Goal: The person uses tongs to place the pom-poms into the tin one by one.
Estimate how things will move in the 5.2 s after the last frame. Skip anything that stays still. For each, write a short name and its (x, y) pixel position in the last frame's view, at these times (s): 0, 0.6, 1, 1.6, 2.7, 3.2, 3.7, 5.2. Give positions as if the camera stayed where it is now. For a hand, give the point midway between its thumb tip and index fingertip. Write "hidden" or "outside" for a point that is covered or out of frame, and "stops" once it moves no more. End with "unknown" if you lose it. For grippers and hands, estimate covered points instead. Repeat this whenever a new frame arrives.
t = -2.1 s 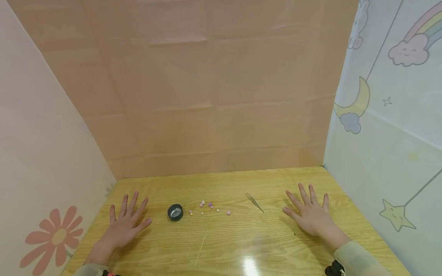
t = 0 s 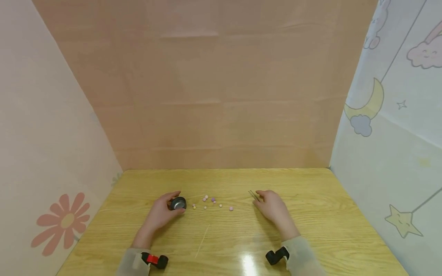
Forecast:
metal tweezers: (256, 198) (255, 198) (254, 197) (240, 203) (239, 203) (240, 205) (240, 205) (231, 200)
pink pom-pom: (231, 209) (231, 209) (231, 209) (231, 209) (231, 209) (231, 209) (231, 209) (222, 202)
right hand: (259, 199) (258, 201) (259, 201) (244, 208) (245, 207) (244, 208) (245, 207) (237, 203)

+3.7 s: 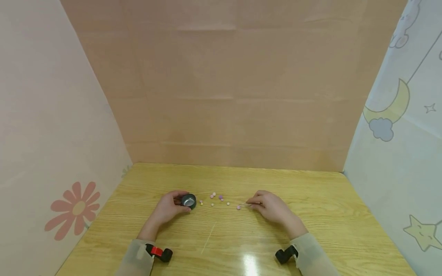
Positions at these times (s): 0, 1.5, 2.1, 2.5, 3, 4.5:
metal tweezers: (247, 205) (238, 199) (210, 199) (202, 196) stops
pink pom-pom: (239, 207) (229, 201) (200, 200) (191, 197) hidden hidden
right hand: (252, 207) (244, 202) (214, 201) (204, 199) (202, 200) (205, 198)

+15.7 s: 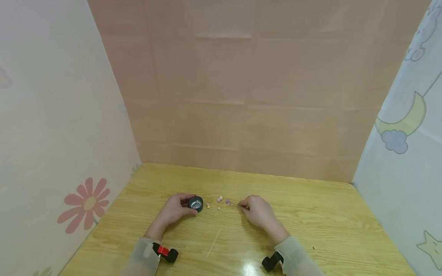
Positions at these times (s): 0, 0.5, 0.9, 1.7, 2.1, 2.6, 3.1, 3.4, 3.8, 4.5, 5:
metal tweezers: (239, 205) (239, 205) (239, 205) (235, 203) (219, 201) (208, 201) (207, 200) (207, 200) (209, 199) (227, 195) (238, 198)
small pale pink pom-pom: (229, 204) (229, 204) (228, 204) (225, 201) (209, 200) (199, 202) hidden hidden hidden hidden hidden
right hand: (243, 209) (243, 209) (243, 208) (237, 208) (223, 204) (211, 205) (209, 204) (210, 204) (213, 203) (230, 199) (241, 202)

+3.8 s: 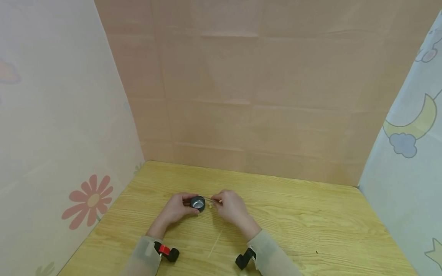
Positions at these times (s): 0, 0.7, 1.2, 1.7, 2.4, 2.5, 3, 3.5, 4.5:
metal tweezers: (211, 199) (229, 195) (240, 199) (241, 201) (240, 203) (240, 203) (240, 203) (240, 203) (225, 202)
purple pom-pom: (230, 202) (230, 202) (230, 202) (230, 202) (230, 202) (230, 202) (230, 202) (230, 201) (215, 199)
right hand: (215, 204) (232, 200) (243, 203) (245, 206) (244, 207) (244, 207) (244, 208) (243, 207) (228, 206)

